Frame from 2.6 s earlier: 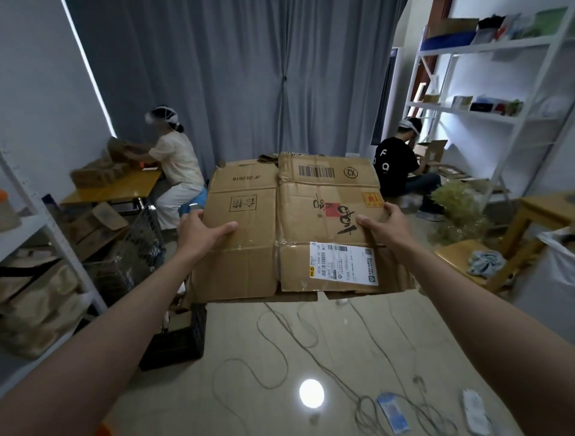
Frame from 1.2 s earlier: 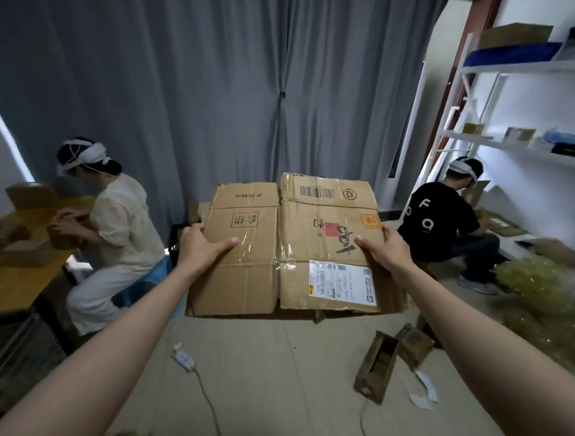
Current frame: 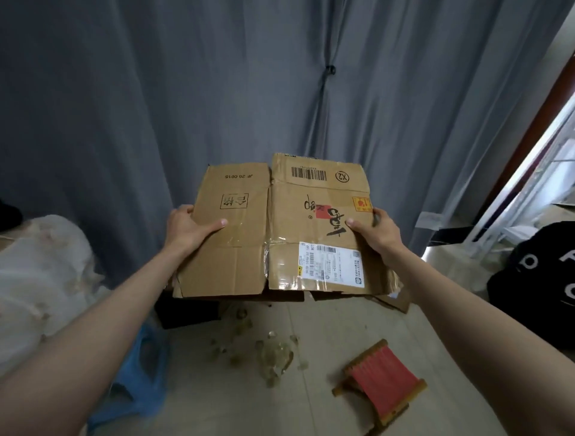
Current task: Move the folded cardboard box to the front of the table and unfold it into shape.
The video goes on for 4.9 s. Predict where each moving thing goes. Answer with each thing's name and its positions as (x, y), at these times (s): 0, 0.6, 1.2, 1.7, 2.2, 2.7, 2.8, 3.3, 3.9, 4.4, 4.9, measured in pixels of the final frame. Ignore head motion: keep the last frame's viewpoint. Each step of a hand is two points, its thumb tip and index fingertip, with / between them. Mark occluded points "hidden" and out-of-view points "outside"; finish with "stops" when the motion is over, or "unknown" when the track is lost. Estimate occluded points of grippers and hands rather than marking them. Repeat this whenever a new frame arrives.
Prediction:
brown cardboard box with red logo: (282, 229) (331, 193) (368, 177) (378, 174) (373, 189) (361, 212) (356, 218) (340, 233) (336, 241) (340, 234) (349, 227)
left hand: (230, 220)/(202, 212) (300, 182)/(286, 179) (344, 166)/(333, 164) (358, 168)/(345, 165) (352, 189)/(336, 187) (344, 214)/(327, 213) (340, 219)/(323, 220) (322, 238)/(313, 236) (319, 242)/(305, 239) (322, 227)/(317, 230) (341, 232)/(329, 224)
right hand: (346, 215)/(368, 208) (369, 191)/(385, 192) (399, 177)/(416, 180) (405, 171)/(422, 170) (394, 183)/(403, 181) (380, 205)/(386, 203) (375, 212)/(381, 208) (358, 225)/(364, 219) (357, 234)/(361, 230) (361, 226)/(362, 227) (375, 218)/(366, 221)

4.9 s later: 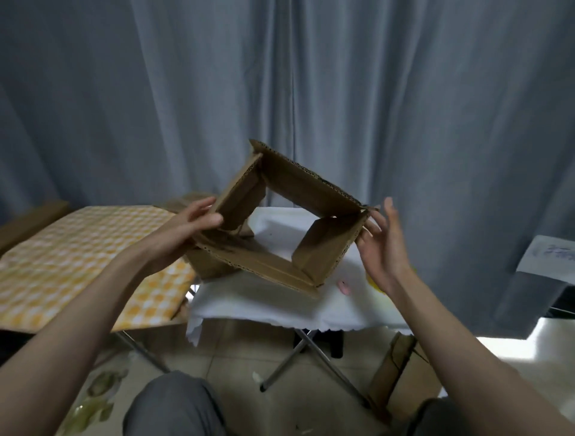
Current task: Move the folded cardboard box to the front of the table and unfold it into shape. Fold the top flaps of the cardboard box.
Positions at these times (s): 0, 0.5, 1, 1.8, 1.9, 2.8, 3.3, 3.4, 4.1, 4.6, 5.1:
brown cardboard box with red logo: (283, 218) (292, 203) (280, 215) (286, 233) (284, 232) (284, 226) (286, 227) (284, 225) (280, 225) (285, 229) (286, 226)
left hand: (225, 221)/(228, 203) (228, 184)/(217, 200) (197, 158)/(201, 172) (262, 157)/(259, 154) (261, 156)/(259, 154) (224, 167)/(210, 172) (237, 168)/(232, 191) (246, 176)/(235, 195) (277, 168)/(256, 134) (283, 202)/(269, 187) (287, 204)/(268, 183)
right hand: (377, 200)/(354, 212) (320, 233)/(344, 229) (355, 152)/(354, 155) (320, 155)/(328, 160) (313, 161)/(324, 168) (365, 176)/(365, 180) (333, 177)/(347, 201) (331, 168)/(335, 196) (301, 207)/(328, 196) (311, 204)/(339, 190) (306, 168)/(306, 181)

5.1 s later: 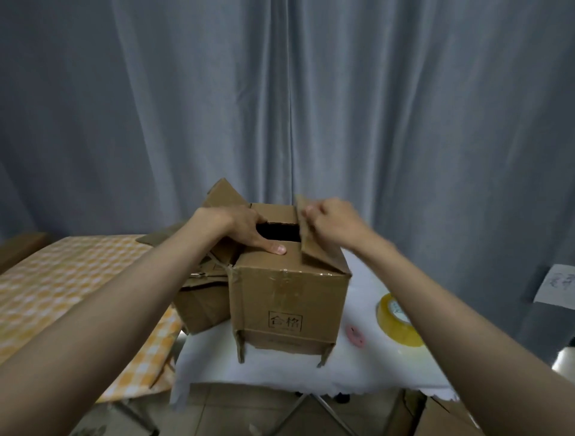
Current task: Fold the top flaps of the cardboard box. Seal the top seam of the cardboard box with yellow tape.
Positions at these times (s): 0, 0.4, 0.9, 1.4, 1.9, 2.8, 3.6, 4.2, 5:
brown cardboard box with red logo: (287, 274) (285, 274) (290, 277) (321, 238) (308, 247) (315, 264) (307, 266) stops
yellow tape roll: (400, 321) (400, 321) (400, 321) (400, 321) (400, 321) (400, 321) (400, 321) (399, 264) (329, 219)
left hand: (289, 251)/(266, 220) (234, 165)/(216, 193) (284, 231)/(269, 225) (309, 204)/(296, 198) (315, 206)/(305, 204) (311, 234)/(294, 227) (319, 268)/(318, 236) (336, 264)/(328, 235) (304, 222)/(306, 214)
right hand: (311, 207)/(310, 221) (299, 234)/(292, 227) (312, 240)/(322, 245) (334, 203)/(340, 203) (330, 219)/(329, 229) (329, 239)/(331, 242) (376, 274)/(380, 276) (403, 282)/(407, 279) (331, 240)/(332, 227)

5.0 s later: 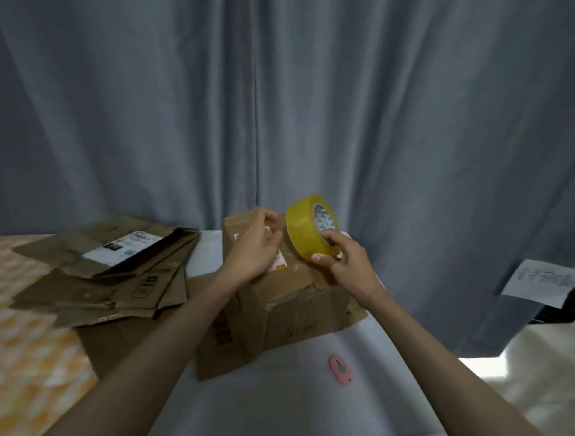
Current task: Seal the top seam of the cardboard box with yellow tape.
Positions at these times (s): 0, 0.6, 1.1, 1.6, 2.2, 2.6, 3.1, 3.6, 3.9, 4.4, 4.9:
brown cardboard box with red logo: (286, 292) (285, 291) (285, 292) (285, 277) (285, 277) (279, 282) (277, 281) (277, 288) (278, 278) (278, 278) (278, 283)
yellow tape roll: (313, 228) (315, 228) (315, 227) (320, 180) (291, 209) (293, 211) (284, 208) (286, 210) (302, 214) (288, 212) (286, 213)
left hand: (278, 229)/(280, 218) (299, 223)/(299, 211) (299, 214)/(298, 216) (298, 156)/(297, 148) (270, 172)/(269, 168) (269, 188)/(271, 185) (261, 201)/(267, 200) (250, 204)/(254, 203) (242, 200)/(245, 197) (224, 222)/(229, 221) (233, 227)/(231, 222)
right hand: (314, 254)/(314, 236) (312, 253)/(313, 232) (312, 252)/(313, 233) (319, 181)/(320, 182) (294, 173)/(294, 195) (289, 231)/(304, 224) (283, 222)/(297, 217) (301, 225)/(303, 215) (315, 208)/(313, 207) (294, 223)/(304, 208) (294, 224)/(302, 207)

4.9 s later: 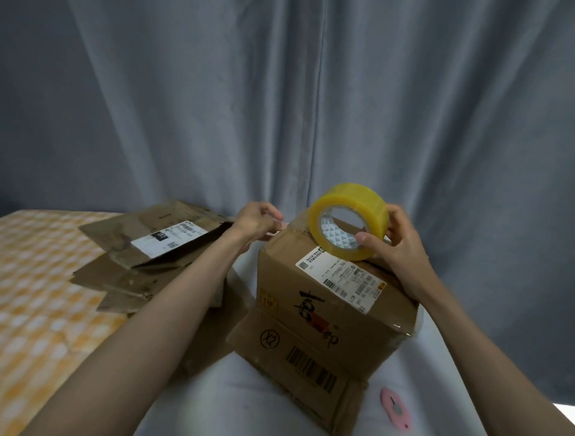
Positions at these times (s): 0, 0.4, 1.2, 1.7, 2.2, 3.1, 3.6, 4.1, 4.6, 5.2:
brown cardboard box with red logo: (331, 301) (331, 304) (331, 304) (330, 308) (332, 310) (338, 310) (342, 314) (339, 319) (335, 327) (333, 314)
yellow tape roll: (348, 221) (350, 221) (424, 248) (423, 249) (481, 276) (475, 351) (448, 338) (451, 342) stops
small pink box cutter: (395, 409) (395, 409) (395, 409) (395, 409) (395, 409) (395, 409) (395, 409) (396, 409) (477, 377) (486, 329)
left hand: (283, 226)/(282, 221) (294, 223)/(298, 216) (308, 245)/(317, 220) (368, 263)/(344, 230) (371, 279)/(353, 233) (369, 278)/(366, 240) (390, 321)/(388, 257) (397, 324)/(389, 259) (412, 314)/(384, 273) (450, 302)/(448, 289)
right hand: (356, 234)/(367, 214) (350, 245)/(367, 218) (417, 239)/(433, 219) (421, 257)/(441, 238) (469, 264)/(480, 243) (467, 339)/(468, 315) (443, 339)/(456, 312) (394, 398)/(415, 407) (469, 373)/(475, 373) (484, 325)/(477, 314)

